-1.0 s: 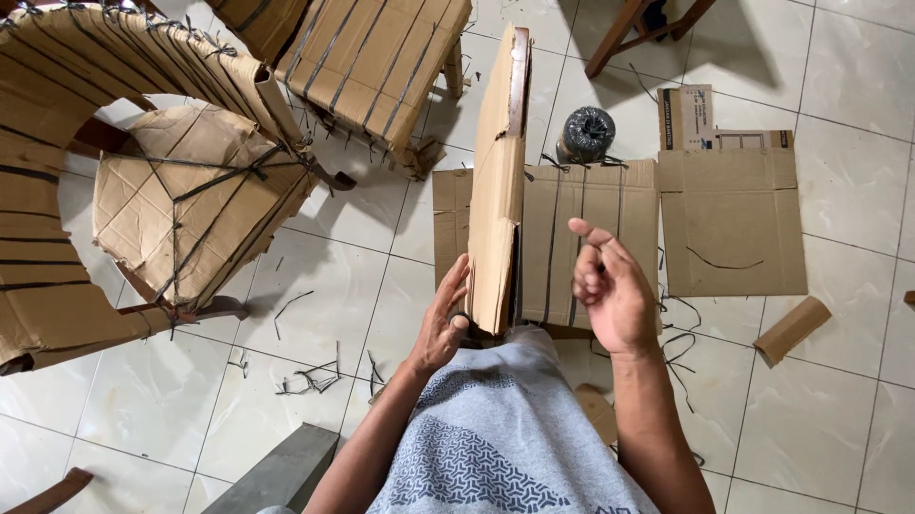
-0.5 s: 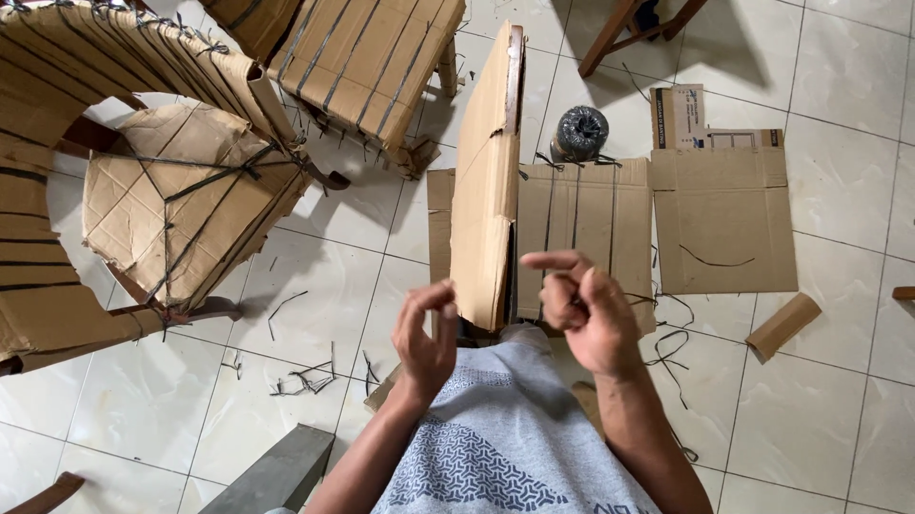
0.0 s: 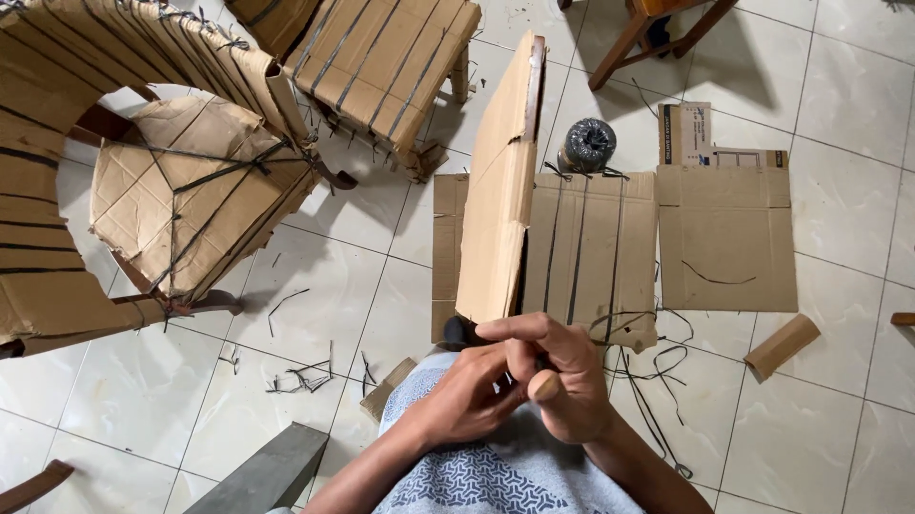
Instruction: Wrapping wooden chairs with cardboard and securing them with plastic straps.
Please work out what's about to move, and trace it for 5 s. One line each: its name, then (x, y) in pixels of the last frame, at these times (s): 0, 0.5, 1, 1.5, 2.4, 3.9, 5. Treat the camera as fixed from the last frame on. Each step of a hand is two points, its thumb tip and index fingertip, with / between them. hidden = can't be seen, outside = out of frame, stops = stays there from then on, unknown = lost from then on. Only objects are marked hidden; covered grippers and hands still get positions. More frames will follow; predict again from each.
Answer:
black plastic strap: (512, 380) (455, 306) (511, 238) (507, 317) (509, 281) (522, 133) (514, 243)
left hand: (529, 391)/(524, 385) (415, 305)/(441, 293) (415, 297)/(419, 262) (495, 334)/(498, 318) (445, 294)/(451, 281) (477, 159)/(484, 163) (448, 311)/(456, 302)
right hand: (543, 383)/(484, 333) (500, 336)/(494, 325) (579, 270)/(573, 273) (522, 308)/(514, 305) (552, 293)/(546, 271) (527, 147)/(525, 138) (516, 324)/(508, 301)

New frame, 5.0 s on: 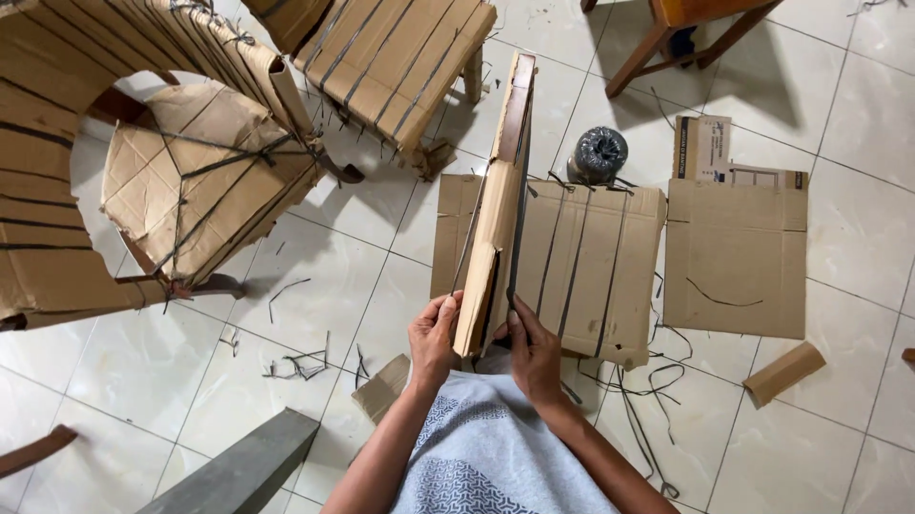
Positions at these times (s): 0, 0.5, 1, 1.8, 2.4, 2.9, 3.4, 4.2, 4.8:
black plastic strap: (518, 236) (496, 293) (481, 343) (469, 347) (471, 344) (473, 346) (466, 349) (457, 344) (460, 340)
left hand: (448, 300)/(457, 293) (437, 309)/(441, 299) (457, 352)/(458, 346) (455, 383)/(455, 382) (453, 354)/(457, 348) (450, 366)/(457, 357) (440, 374)/(448, 368) (445, 352)/(453, 354) (452, 334)/(458, 342)
right hand: (514, 316)/(507, 293) (490, 351)/(486, 327) (471, 364)/(461, 353) (459, 354)/(452, 359) (459, 351)/(451, 359) (464, 356)/(477, 346) (460, 366)/(465, 343) (460, 363)/(456, 359) (455, 358)/(458, 357)

